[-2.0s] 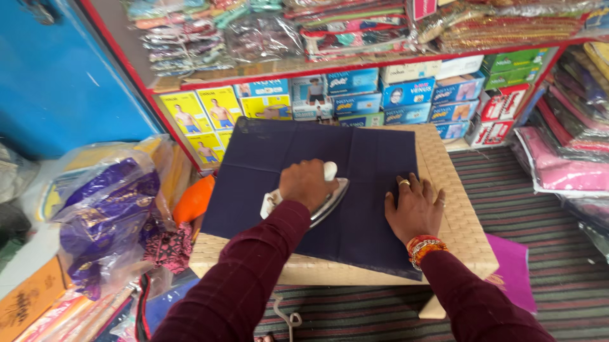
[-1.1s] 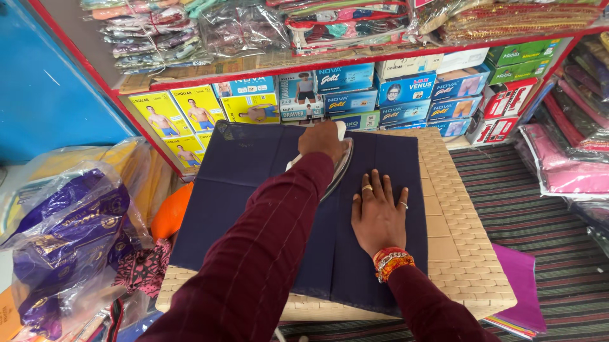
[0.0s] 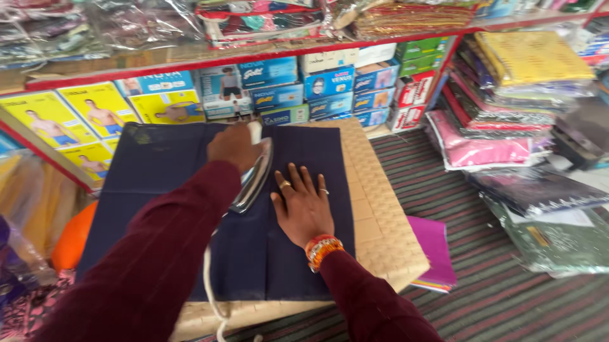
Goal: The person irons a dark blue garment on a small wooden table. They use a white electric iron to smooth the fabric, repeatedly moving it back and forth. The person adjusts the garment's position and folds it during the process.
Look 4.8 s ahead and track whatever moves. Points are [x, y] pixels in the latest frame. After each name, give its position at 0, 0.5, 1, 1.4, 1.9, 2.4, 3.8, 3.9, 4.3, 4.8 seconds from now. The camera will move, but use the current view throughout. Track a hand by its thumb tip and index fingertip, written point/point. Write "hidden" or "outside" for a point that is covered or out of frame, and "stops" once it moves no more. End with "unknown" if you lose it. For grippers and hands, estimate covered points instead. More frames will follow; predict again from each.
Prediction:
white electric iron: [247, 169] [211, 201] [202, 231] [173, 241] [205, 224] [209, 175] [182, 177] [183, 180] [169, 237] [232, 216]
dark blue garment: [224, 209] [224, 209] [224, 209] [216, 220] [218, 232] [235, 233] [235, 233] [235, 233] [229, 226] [224, 226]
left hand: [268, 142]/[245, 134] [231, 174]/[203, 166] [218, 202]/[188, 194] [187, 207]/[159, 205] [216, 196]/[194, 188] [219, 148]/[196, 143] [193, 149]/[169, 145] [192, 151]/[168, 146] [179, 207]/[157, 203] [249, 189]/[231, 182]
right hand: [274, 194]/[280, 171] [273, 197]/[278, 172] [265, 197]/[264, 175] [225, 227]/[239, 195] [248, 196]/[249, 171] [254, 198]/[261, 177] [251, 197]/[264, 173] [251, 197]/[264, 173] [261, 199]/[268, 176] [306, 210]/[312, 182]

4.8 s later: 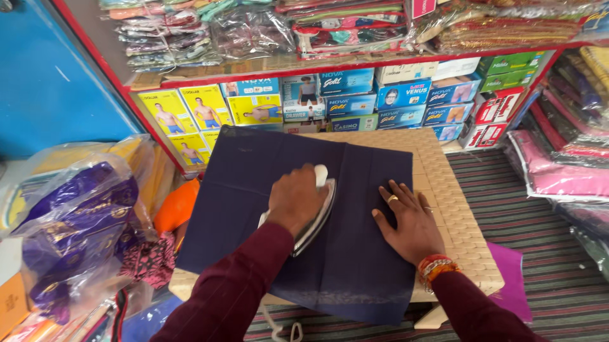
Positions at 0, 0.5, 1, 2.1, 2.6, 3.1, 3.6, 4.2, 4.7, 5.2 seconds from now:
white electric iron: [309, 209] [316, 222] [334, 173] [341, 201] [320, 219] [326, 229] [297, 212] [278, 201] [268, 225] [294, 222]
dark blue garment: [304, 217] [305, 217] [305, 217] [305, 217] [305, 217] [305, 217] [303, 213] [290, 212] [290, 205] [286, 206]
left hand: [328, 187]/[311, 180] [333, 199]/[316, 190] [352, 153]/[333, 146] [356, 178]/[338, 170] [344, 203]/[324, 190] [354, 221]/[340, 204] [316, 188]/[297, 182] [294, 177]/[275, 177] [297, 209]/[282, 191] [327, 211]/[315, 195]
right hand: [376, 214]/[383, 188] [375, 212]/[386, 187] [379, 209]/[387, 188] [390, 206]/[401, 181] [390, 205]/[391, 188] [387, 204]/[389, 187] [380, 204]/[386, 182] [343, 228]/[355, 192] [335, 214]/[345, 185] [371, 222]/[377, 194]

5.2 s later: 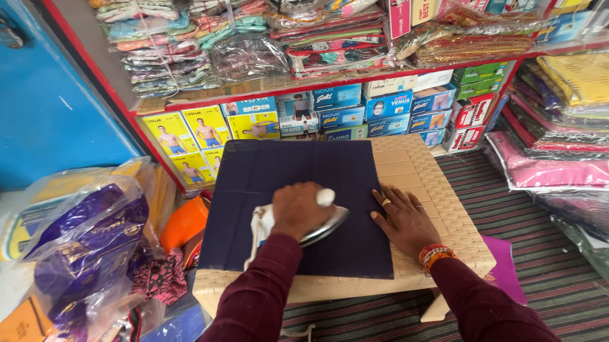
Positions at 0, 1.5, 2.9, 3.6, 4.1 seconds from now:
white electric iron: [304, 220] [294, 234] [292, 226] [294, 219] [295, 216]
left hand: [334, 208]/[322, 194] [326, 232]/[315, 214] [334, 216]/[319, 200] [334, 210]/[319, 191] [333, 208]/[319, 193]
right hand: [374, 216]/[377, 191] [372, 212]/[375, 189] [372, 215]/[377, 191] [366, 218]/[362, 195] [366, 216]/[364, 195]

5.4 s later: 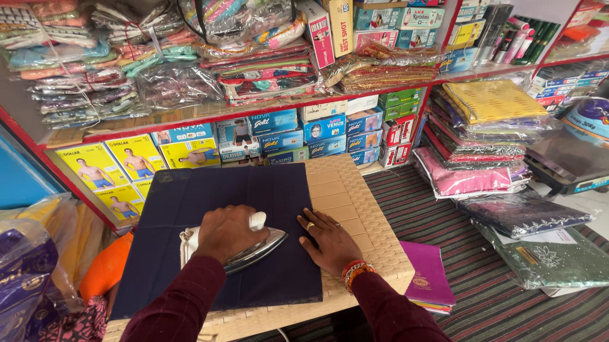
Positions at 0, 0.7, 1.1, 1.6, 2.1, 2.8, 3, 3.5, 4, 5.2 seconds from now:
white electric iron: [236, 243] [231, 242] [233, 264] [233, 264] [233, 264] [233, 264] [233, 264] [233, 264] [273, 258] [284, 244]
small beige table: [266, 242] [266, 242] [266, 242] [264, 242] [268, 242] [277, 260] [275, 262] [280, 258] stops
left hand: [267, 234]/[253, 216] [272, 234]/[250, 219] [205, 224]/[180, 216] [130, 269]/[105, 278] [137, 275]/[110, 281] [141, 286]/[116, 289] [134, 289]/[107, 291] [200, 266]/[177, 232] [263, 253]/[245, 238] [290, 241]/[270, 236]
right hand: [301, 239]/[301, 216] [301, 240]/[301, 217] [304, 235]/[303, 216] [362, 221]/[378, 223] [379, 230]/[399, 234] [397, 253]/[393, 252] [396, 254]/[393, 253] [310, 248]/[318, 221] [315, 245]/[322, 224] [313, 244]/[319, 219]

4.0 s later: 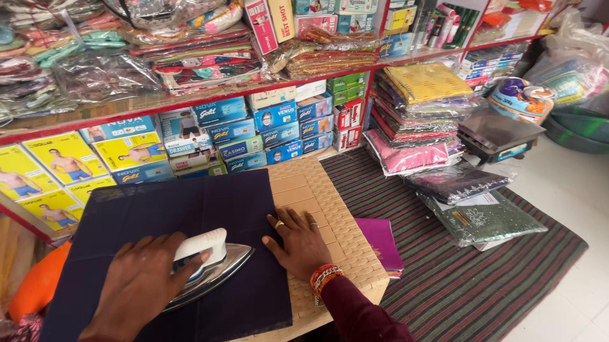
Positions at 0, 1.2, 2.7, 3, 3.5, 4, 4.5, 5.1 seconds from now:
white electric iron: [195, 270] [209, 252] [235, 237] [241, 225] [243, 231] [210, 261] [171, 278] [179, 267]
left hand: [205, 257]/[185, 242] [235, 240]/[214, 236] [238, 218]/[219, 222] [239, 197]/[218, 204] [238, 203]/[216, 209] [236, 241]/[212, 245] [231, 261]/[209, 259] [259, 255]/[237, 252]
right hand: [265, 239]/[272, 217] [263, 238]/[269, 212] [274, 216]/[266, 191] [272, 216]/[262, 195] [267, 211]/[263, 196] [276, 208]/[271, 194] [257, 214]/[267, 193] [258, 218]/[267, 194]

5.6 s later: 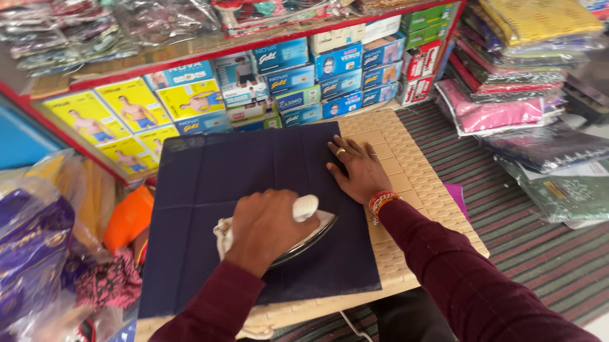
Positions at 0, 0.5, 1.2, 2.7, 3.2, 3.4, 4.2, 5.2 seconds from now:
white electric iron: [284, 232] [284, 255] [309, 268] [234, 234] [215, 202] [230, 239] [204, 240] [94, 241]
left hand: [318, 220]/[296, 212] [320, 248]/[298, 233] [340, 267]/[320, 251] [246, 201]/[220, 201] [225, 175]/[199, 174] [238, 210]/[214, 207] [214, 212]/[189, 211] [52, 228]/[72, 236]
right hand: [330, 166]/[333, 143] [327, 165]/[329, 145] [325, 166]/[328, 146] [290, 178]/[304, 154] [289, 183]/[298, 156] [289, 182]/[299, 155] [286, 183]/[296, 159] [212, 302]/[212, 261]

